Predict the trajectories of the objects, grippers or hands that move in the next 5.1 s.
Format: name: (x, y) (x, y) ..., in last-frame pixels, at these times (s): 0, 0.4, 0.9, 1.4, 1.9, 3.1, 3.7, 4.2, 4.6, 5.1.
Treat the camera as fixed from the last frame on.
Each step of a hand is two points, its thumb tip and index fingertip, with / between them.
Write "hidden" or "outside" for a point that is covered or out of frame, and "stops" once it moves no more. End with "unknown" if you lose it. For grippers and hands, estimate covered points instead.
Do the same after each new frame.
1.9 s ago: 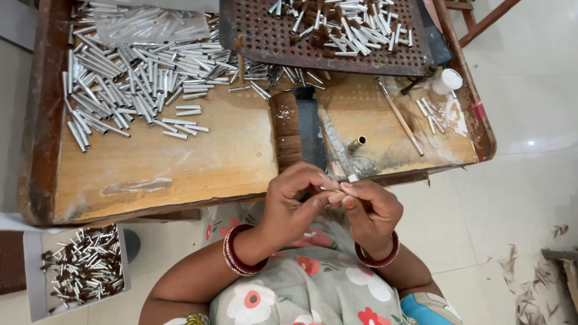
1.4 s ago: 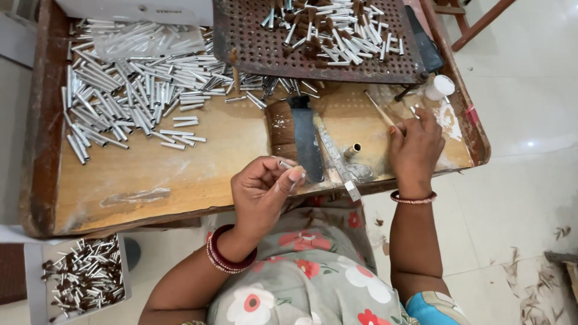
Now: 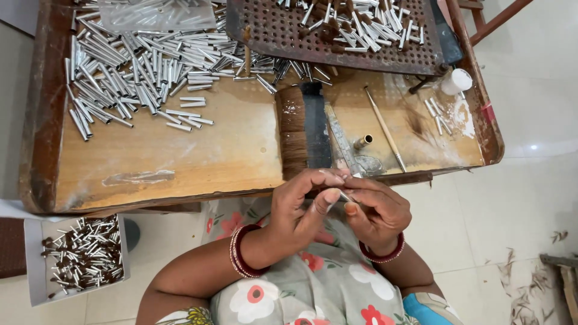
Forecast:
silver ferrule with brown bristles: (345, 196) (343, 202) (340, 197) (385, 194) (383, 211) hidden hidden hidden hidden hidden
small tuft of brown bristles: hidden hidden hidden hidden hidden hidden hidden hidden (332, 177) (359, 180)
left hand: (333, 192)/(337, 182) (330, 183)/(333, 188) (341, 201)/(343, 201) (351, 225)/(344, 208) (347, 218)/(343, 211) (303, 185)/(297, 131) (265, 162)/(245, 139) (298, 176)/(295, 166) (304, 181)/(294, 165) (335, 179)/(331, 183)
right hand: (348, 203)/(352, 189) (345, 211)/(352, 201) (341, 210)/(352, 205) (384, 200)/(390, 194) (383, 207)/(382, 202) (350, 136)/(357, 126) (301, 182)/(302, 173) (306, 167)/(312, 166) (337, 181)/(345, 175) (368, 178)/(371, 172)

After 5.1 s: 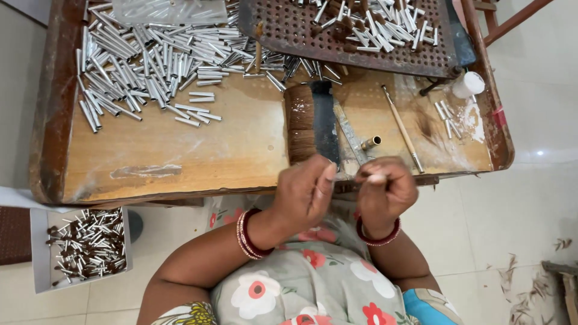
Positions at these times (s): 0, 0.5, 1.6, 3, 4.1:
small tuft of brown bristles: (361, 178) (383, 142) (378, 144) hidden (370, 172)
left hand: (338, 176)/(334, 180) (365, 150)/(383, 106) (288, 139)/(279, 142) (283, 142)/(275, 135) (359, 169)/(353, 174)
right hand: (371, 175)/(373, 169) (386, 137)/(385, 138) (363, 147)/(376, 136) (374, 134)/(382, 135) (373, 174)/(377, 169)

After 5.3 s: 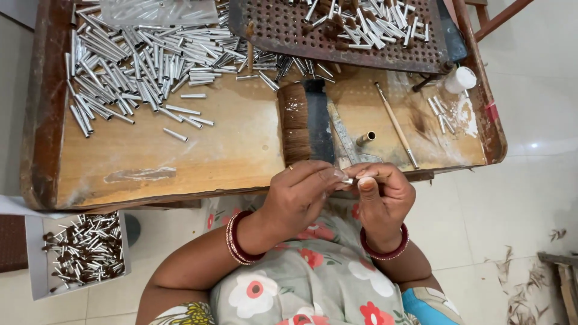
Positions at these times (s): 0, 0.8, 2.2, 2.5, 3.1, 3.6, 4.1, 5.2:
wooden-handled metal poking tool: (396, 125) (396, 125) (342, 171) (342, 172) (420, 113) stops
silver metal ferrule: (344, 181) (334, 184) (293, 147) (297, 150) (333, 181) (339, 198) (336, 192) (378, 204)
small tuft of brown bristles: (355, 181) (351, 183) (285, 139) (287, 140) hidden hidden (335, 178) (369, 189)
left hand: (329, 185)/(339, 173) (331, 185)/(333, 176) (296, 151)/(298, 146) (302, 154)/(304, 152) (340, 195)/(335, 182) (325, 182)/(327, 185) (339, 197)/(338, 194) (347, 224)/(337, 210)
right hand: (369, 181)/(363, 175) (358, 190)/(363, 173) (357, 179)/(364, 174) (356, 176)/(364, 172) (339, 194)/(345, 179) (342, 206)/(348, 196) (338, 198)/(344, 192) (380, 207)/(379, 198)

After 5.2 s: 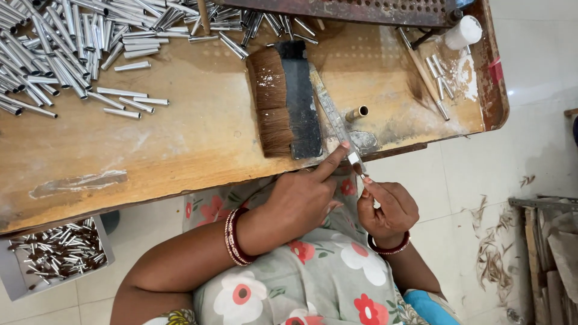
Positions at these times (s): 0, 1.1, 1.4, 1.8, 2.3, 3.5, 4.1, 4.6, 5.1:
small brass tube mould: (357, 114) (357, 114) (357, 114) (357, 114) (357, 114) (357, 114) (357, 114) (357, 114) (382, 99)
small tuft of brown bristles: hidden hidden hidden hidden (274, 152) (355, 152) (366, 116) (372, 108) (383, 96)
left hand: (335, 207)/(324, 192) (280, 157)/(277, 90) (291, 164)/(235, 85) (240, 188)/(209, 105) (276, 166)/(268, 144) (304, 144)/(301, 153) (345, 124)/(367, 74) (330, 120)/(330, 68) (256, 106)/(248, 101)
right hand: (371, 188)/(369, 179) (344, 79)/(370, 41) (357, 163)/(331, 84) (338, 174)/(314, 134) (287, 143)/(293, 144) (362, 151)/(362, 144) (374, 107)/(373, 110) (349, 147)/(382, 93) (362, 100)/(376, 87)

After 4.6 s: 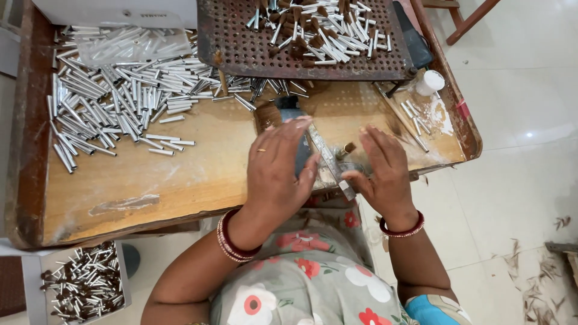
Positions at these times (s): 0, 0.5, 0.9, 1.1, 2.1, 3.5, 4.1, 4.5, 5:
small brass tube mould: (345, 151) (358, 139) (357, 139) (355, 137) (350, 143) (343, 147) stops
silver metal ferrule: (172, 119) (172, 119) (172, 119) (172, 119) (172, 119) hidden (315, 181) (327, 194) (324, 198)
small tuft of brown bristles: (350, 146) (361, 137) (359, 137) hidden hidden (348, 184) (338, 188) (339, 193) (336, 198)
left hand: (314, 156)/(306, 119) (259, 149)/(253, 147) (255, 149)/(249, 144) (257, 152)/(250, 146) (262, 161)/(252, 153) (190, 134)/(191, 126) (297, 189)/(307, 175) (318, 200)/(319, 186) (316, 202)/(318, 189)
right hand: (337, 178)/(356, 134) (344, 141)/(354, 131) (341, 144)/(353, 138) (341, 144)/(355, 138) (351, 135)/(356, 138) (356, 185)/(359, 177) (347, 182)/(344, 178) (354, 193)/(347, 186) (331, 198)/(338, 187)

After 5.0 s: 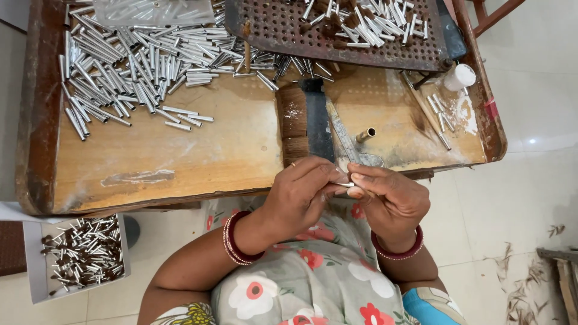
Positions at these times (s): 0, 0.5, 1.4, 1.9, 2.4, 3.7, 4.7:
wooden-handled metal poking tool: (426, 112) (426, 112) (425, 104) (342, 175) (365, 147) (400, 120) (400, 120)
silver metal ferrule: (344, 184) (335, 183) (311, 155) (292, 147) (289, 153) (334, 196) (377, 204)
small tuft of brown bristles: (357, 185) (357, 182) hidden hidden (280, 143) (335, 178) (366, 192)
left hand: (335, 188)/(341, 174) (335, 187)/(335, 174) (310, 161)/(308, 160) (291, 148)/(296, 142) (298, 155)/(296, 155) (337, 196)/(335, 192) (342, 224)/(333, 212)
right hand: (351, 185)/(360, 174) (365, 218)/(380, 160) (431, 112)/(435, 109) (354, 184)/(361, 181) (366, 161)/(375, 156) (332, 203)/(345, 198) (376, 208)/(375, 201)

